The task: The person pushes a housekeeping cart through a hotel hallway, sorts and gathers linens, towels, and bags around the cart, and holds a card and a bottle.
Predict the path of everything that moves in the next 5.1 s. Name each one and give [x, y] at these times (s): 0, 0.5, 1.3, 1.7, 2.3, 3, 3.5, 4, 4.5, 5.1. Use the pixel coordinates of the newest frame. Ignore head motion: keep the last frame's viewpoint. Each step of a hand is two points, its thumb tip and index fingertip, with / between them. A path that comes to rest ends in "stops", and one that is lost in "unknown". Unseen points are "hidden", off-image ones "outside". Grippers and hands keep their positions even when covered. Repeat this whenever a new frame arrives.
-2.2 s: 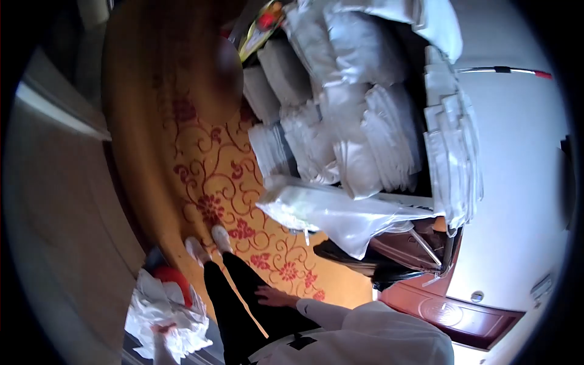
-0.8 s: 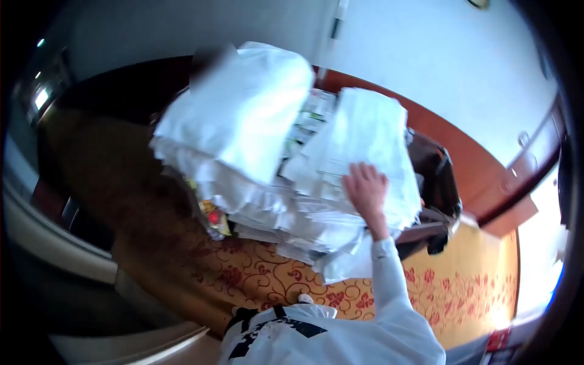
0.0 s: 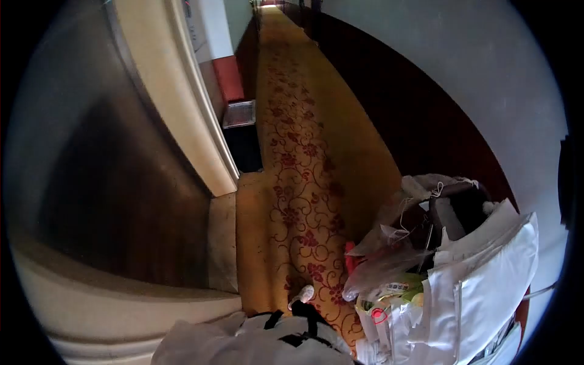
housekeeping cart loaded with linens: [438, 278] [438, 278] [426, 245] [428, 253] [425, 245] [421, 230] [449, 262] [439, 254] [429, 246] [416, 255]

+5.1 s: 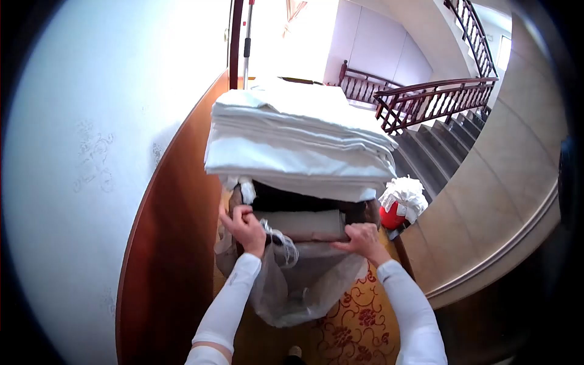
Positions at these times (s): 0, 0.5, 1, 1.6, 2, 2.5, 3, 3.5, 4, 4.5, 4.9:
housekeeping cart loaded with linens: [301, 192] [312, 209] [328, 211] [327, 218] [313, 220] [291, 223] [289, 211] [310, 199] [303, 177] [296, 180] [280, 179]
left hand: [249, 213]/[251, 212] [292, 251]/[264, 238] [306, 253]/[276, 244] [317, 254]/[287, 247] [319, 255]/[288, 247] [319, 253]/[291, 245] [320, 245]/[292, 239] [320, 239]/[290, 240] [300, 212]/[278, 215] [282, 201]/[266, 206] [275, 201]/[259, 208]
right hand: [332, 244]/[353, 238] [339, 244]/[359, 237] [348, 242]/[363, 232] [355, 239]/[367, 225] [353, 230]/[365, 220] [350, 218]/[362, 212] [347, 213]/[357, 205] [344, 210]/[354, 199] [328, 187]/[336, 176] [309, 174]/[312, 161] [295, 173]/[298, 160]

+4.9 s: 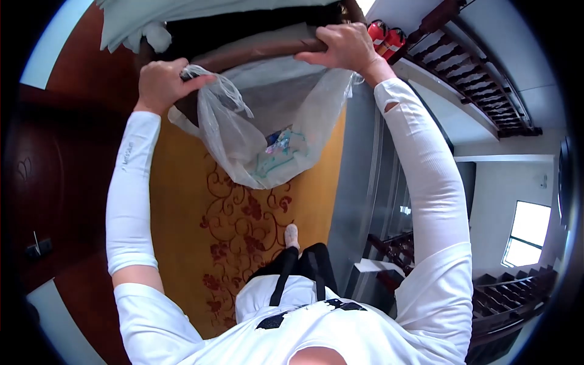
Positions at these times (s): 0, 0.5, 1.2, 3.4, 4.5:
housekeeping cart loaded with linens: [251, 46] [218, 9] outside outside [243, 19]
left hand: [209, 79]/[179, 75] [217, 76]/[176, 86] [198, 40]/[191, 52] [328, 65]/[321, 75] [330, 58]/[349, 66]
right hand: [297, 57]/[325, 42] [306, 51]/[335, 35] outside/[343, 6] outside outside

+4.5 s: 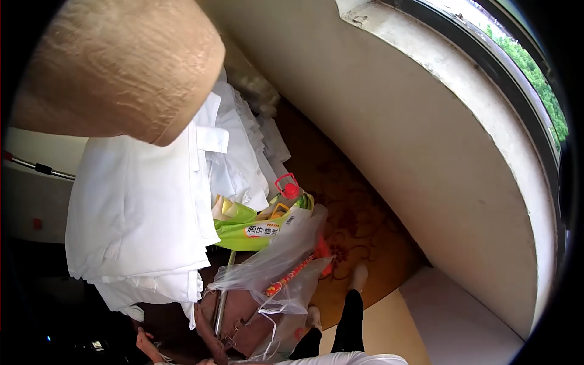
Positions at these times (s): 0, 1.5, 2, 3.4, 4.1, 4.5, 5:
housekeeping cart loaded with linens: [192, 237] [121, 298] [121, 268] [128, 321] [142, 325] stops
left hand: [137, 326]/[148, 337] [175, 360]/[161, 351] [165, 359]/[156, 354] [149, 352]/[154, 353] [151, 353]/[159, 354] stops
right hand: outside [193, 364]/outside [180, 363]/outside [185, 364]/outside [194, 364]/[212, 363] outside [190, 364]/[205, 364]

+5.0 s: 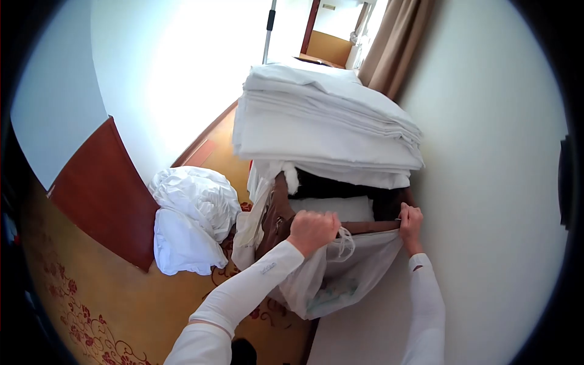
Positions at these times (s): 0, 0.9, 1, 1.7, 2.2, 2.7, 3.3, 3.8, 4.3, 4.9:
housekeeping cart loaded with linens: [328, 182] [344, 173] [343, 171] [339, 154] [342, 160] [346, 159] [341, 160] [325, 168] [282, 164] [289, 159]
left hand: [334, 214]/[324, 226] [327, 218]/[317, 224] [325, 221]/[315, 226] [324, 220]/[317, 220] [319, 219]/[314, 215] [315, 219]/[310, 217] [311, 212]/[305, 213] [298, 189]/[292, 188] [292, 190]/[285, 187] [345, 222]/[338, 208]
right hand: [402, 208]/[402, 218] [380, 220]/[379, 225] [379, 222]/[378, 227] [376, 219]/[374, 225] [373, 216]/[374, 222] [374, 217]/[373, 222] [363, 221]/[363, 225] [351, 265]/[355, 256] [424, 268]/[422, 264] [436, 236]/[436, 236]

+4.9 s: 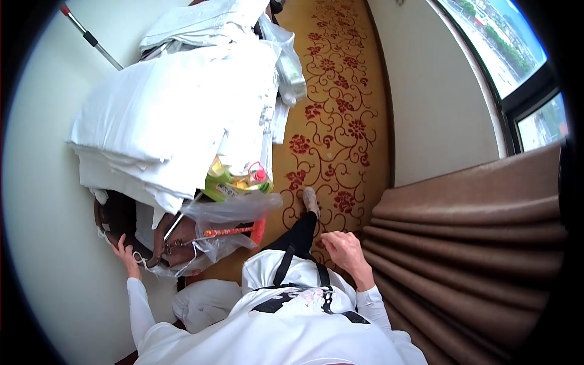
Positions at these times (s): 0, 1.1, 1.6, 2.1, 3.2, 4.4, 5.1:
housekeeping cart loaded with linens: [187, 151] [210, 113] stops
bunch of folded white towels: [201, 26] [201, 26] [201, 26] [201, 26] [201, 26] [201, 26] [212, 35]
right hand: [327, 241]/[326, 240] [349, 67]/[349, 67] [352, 56]/[352, 56] [323, 31]/[323, 31] outside stops

